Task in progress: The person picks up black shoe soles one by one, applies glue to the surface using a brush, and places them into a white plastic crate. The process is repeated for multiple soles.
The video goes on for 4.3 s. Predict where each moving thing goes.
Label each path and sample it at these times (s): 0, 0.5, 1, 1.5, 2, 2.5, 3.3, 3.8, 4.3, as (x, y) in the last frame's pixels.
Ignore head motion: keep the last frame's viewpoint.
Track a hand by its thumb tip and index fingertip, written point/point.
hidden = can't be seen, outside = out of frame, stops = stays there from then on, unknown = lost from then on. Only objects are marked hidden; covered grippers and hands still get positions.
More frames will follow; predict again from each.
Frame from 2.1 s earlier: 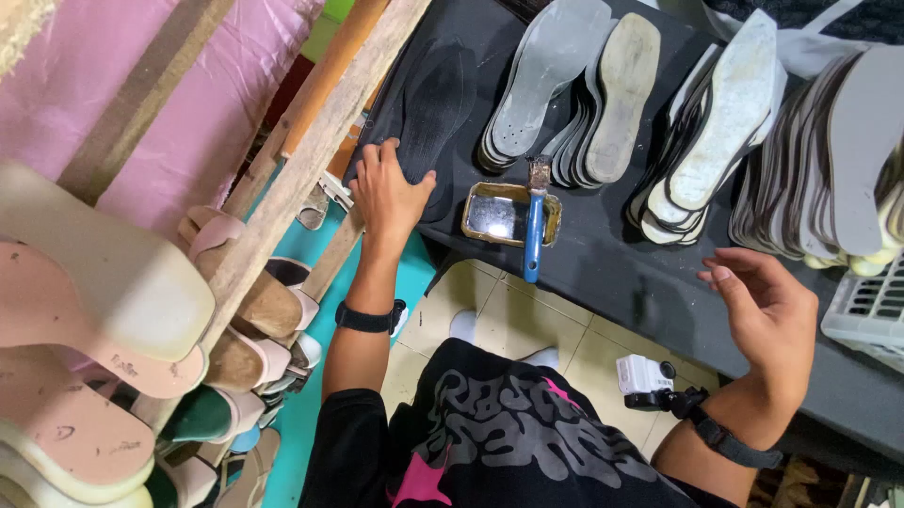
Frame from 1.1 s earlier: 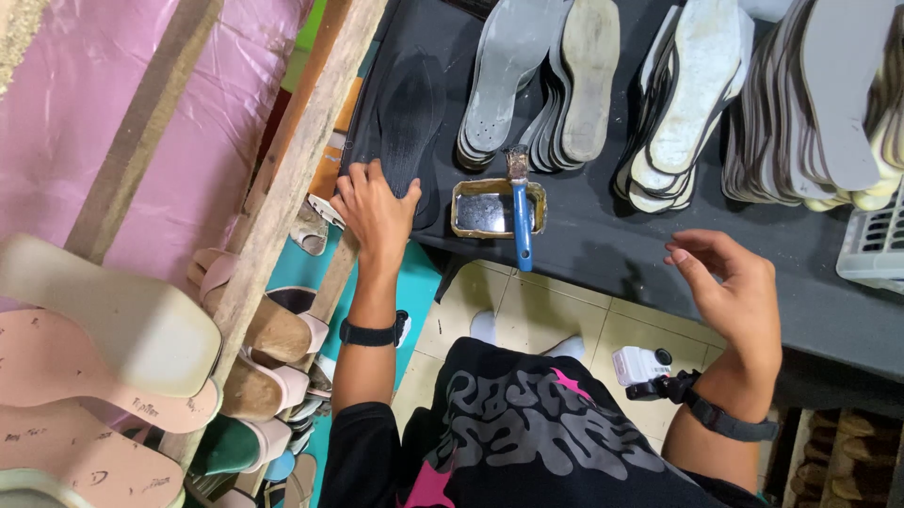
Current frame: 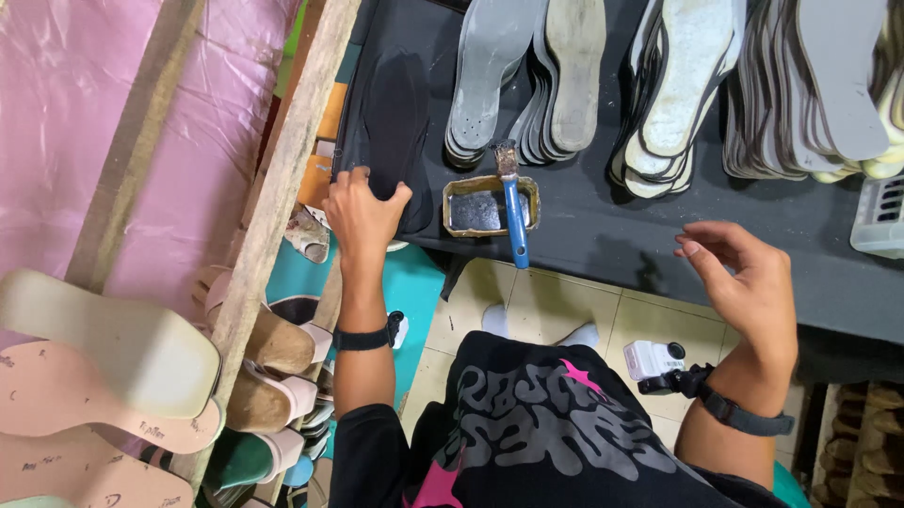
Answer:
black pointed shoe sole: (394, 134) (398, 119) (399, 104) (390, 116) (376, 148) (412, 222) (409, 233) (413, 233) (428, 239)
blue-handled glue brush: (513, 205) (513, 205) (513, 205) (514, 206) (530, 201) (558, 208) (544, 212) (527, 224) (553, 216)
left hand: (402, 186)/(365, 172) (423, 137)/(379, 112) (419, 117)/(384, 122) (408, 107)/(353, 96) (396, 139)/(338, 125) (404, 198)/(408, 185) (381, 213)/(419, 202) (382, 213)/(426, 207) (374, 216)/(452, 198)
right hand: (691, 242)/(690, 229) (694, 248)/(693, 234) (658, 243)/(658, 224) (535, 249)/(509, 215) (542, 231)/(517, 205) (548, 220)/(553, 209) (524, 221)/(530, 209) (515, 232)/(522, 223) (539, 228)/(543, 216)

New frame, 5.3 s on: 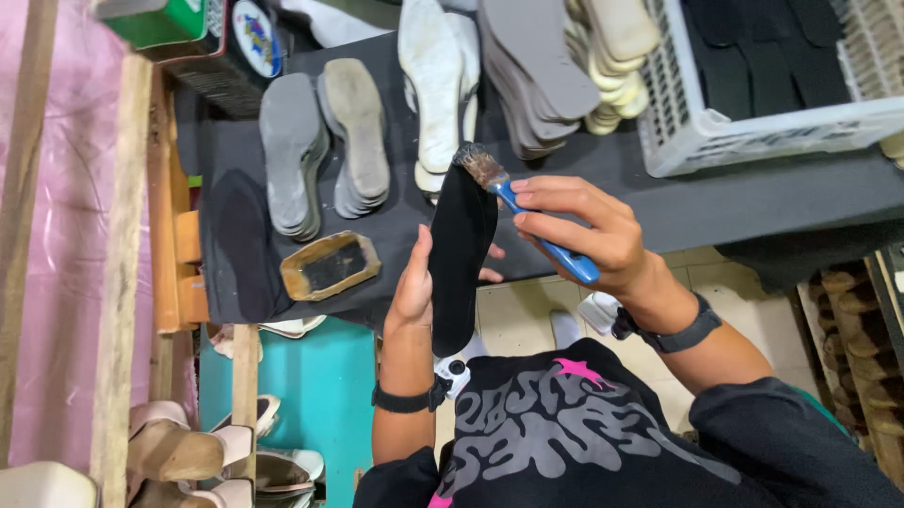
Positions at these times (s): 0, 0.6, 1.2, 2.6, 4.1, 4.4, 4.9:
black pointed shoe sole: (458, 247) (573, 228) (613, 226) (604, 190) (612, 214) (584, 212) (593, 208)
blue-handled glue brush: (525, 212) (730, 200) (758, 172) (746, 232) (730, 154) (667, 257) (659, 236)
left hand: (420, 225)/(477, 213) (533, 193)/(592, 184) (587, 187)/(624, 175) (560, 150)/(617, 129) (540, 184)/(618, 154) (505, 187)/(585, 164) (550, 158)/(612, 143)
right hand: (518, 222)/(520, 214) (709, 219)/(730, 202) (734, 188)/(758, 173) (727, 249)/(744, 236) (712, 167)/(731, 151) (662, 279)/(666, 263) (654, 254)/(660, 238)

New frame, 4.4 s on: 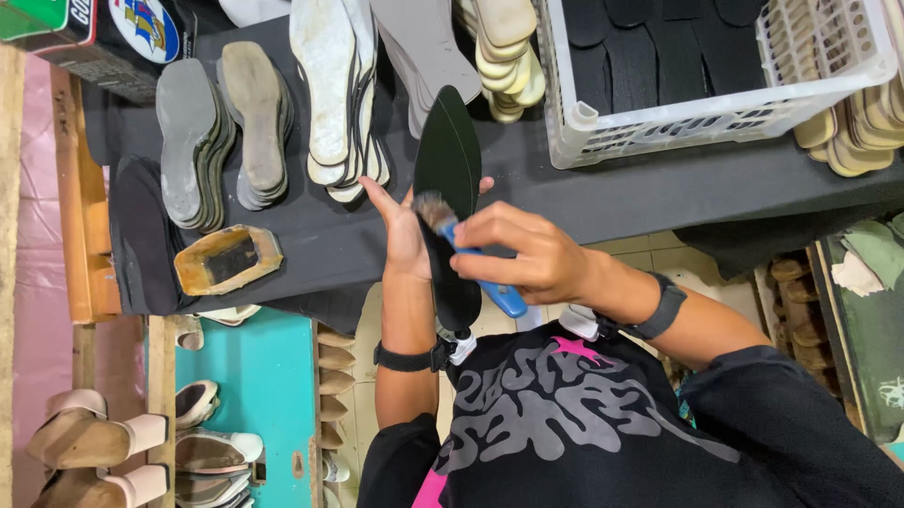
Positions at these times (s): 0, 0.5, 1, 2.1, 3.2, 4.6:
black pointed shoe sole: (451, 202) (451, 198) (431, 183) (407, 155) (387, 148) (291, 190)
blue-handled glue brush: (470, 253) (463, 231) (471, 241) (446, 310) (478, 278) (289, 273)
left hand: (358, 178)/(454, 152) (398, 147)/(467, 130) (384, 127)/(452, 111) (359, 86)/(428, 73) (324, 91)/(388, 65) (235, 145)/(310, 128)
right hand: (473, 275)/(461, 259) (466, 249)/(457, 234) (464, 261)/(460, 250) (462, 327)/(441, 317) (476, 291)/(472, 283) (290, 287)/(282, 276)

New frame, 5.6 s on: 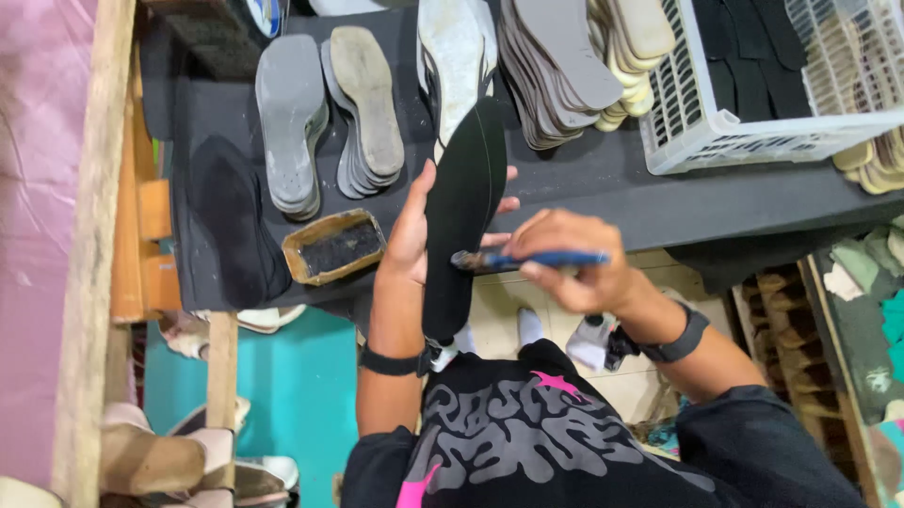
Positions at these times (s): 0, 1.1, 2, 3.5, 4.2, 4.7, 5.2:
black pointed shoe sole: (458, 219) (459, 181) (483, 164) (468, 269) (301, 344) (265, 292) (458, 210)
blue-handled glue brush: (528, 260) (502, 311) (543, 331) (682, 205) (392, 237) (356, 248) (368, 259)
left hand: (424, 162)/(491, 154) (420, 121)/(491, 118) (441, 101)/(517, 92) (408, 245)/(456, 200) (226, 334)/(273, 281) (193, 274)/(256, 228) (418, 157)/(483, 150)
right hand: (522, 269)/(524, 260) (501, 336)/(499, 319) (545, 350)/(544, 340) (705, 211)/(699, 200) (399, 265)/(380, 252) (386, 304)/(344, 279) (520, 206)/(514, 191)

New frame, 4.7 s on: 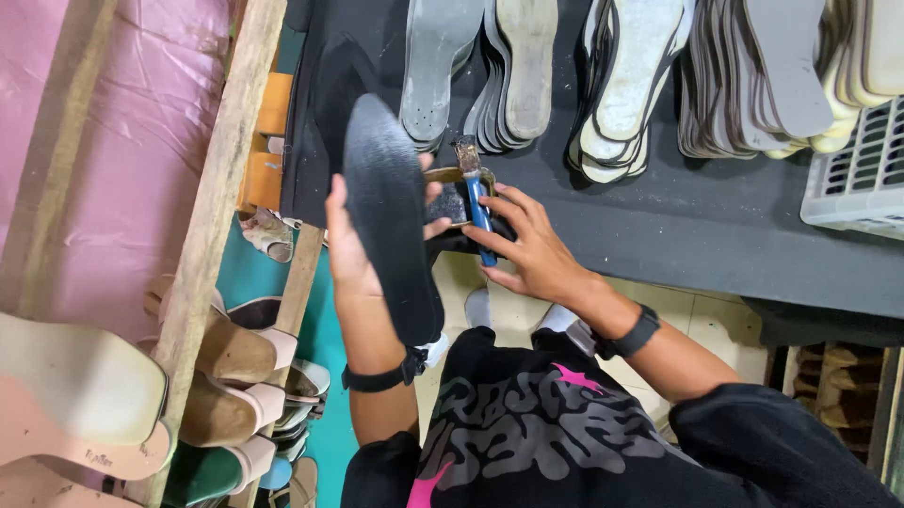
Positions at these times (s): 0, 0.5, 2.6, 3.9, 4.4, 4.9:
black pointed shoe sole: (391, 219) (628, 216) outside hidden hidden hidden
blue-handled glue brush: (477, 202) (491, 221) stops
left hand: (333, 176)/(404, 151) (618, 148)/(676, 162) outside (770, 267)/(764, 243) (393, 249)/(387, 237) (396, 193)/(348, 173)
right hand: (489, 270)/(466, 233) (686, 234)/(689, 217) outside unknown

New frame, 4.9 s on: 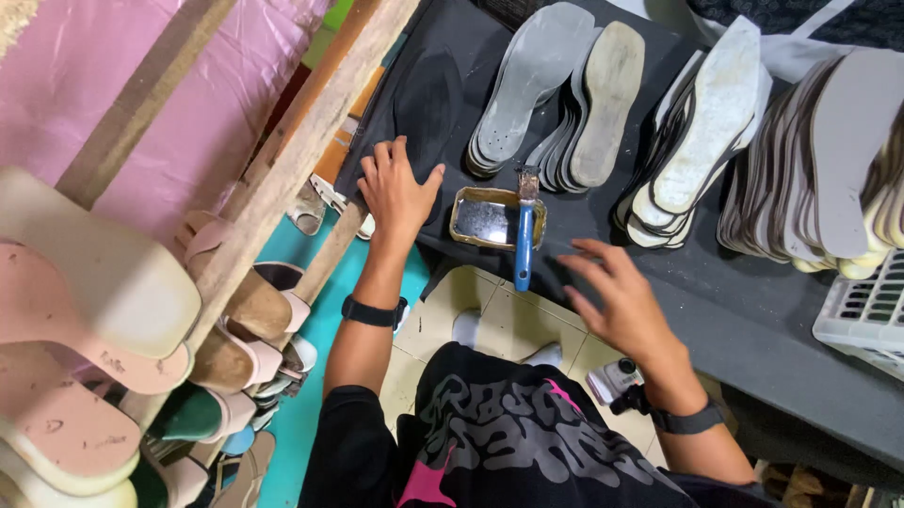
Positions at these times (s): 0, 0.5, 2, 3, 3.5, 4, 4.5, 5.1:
black pointed shoe sole: (424, 124) (424, 132) (417, 188) (434, 205) (446, 199) (484, 210) (530, 224) (578, 230)
blue-handled glue brush: (525, 230) (531, 230) (551, 227) (555, 229) (566, 228) (673, 229) (620, 218) (637, 289)
left hand: (438, 170)/(401, 136) (439, 174)/(402, 128) (419, 183)/(433, 162) (397, 174)/(469, 188) (394, 169)/(481, 183) (450, 178)/(521, 192) (513, 186)/(570, 187) (523, 173)/(627, 200)
right hand: (576, 287)/(573, 253) (538, 287)/(517, 261) (541, 235)/(555, 228) (550, 235)/(565, 226) (565, 228)/(575, 221) (684, 243)/(699, 228) (627, 235)/(646, 221) (648, 314)/(661, 297)

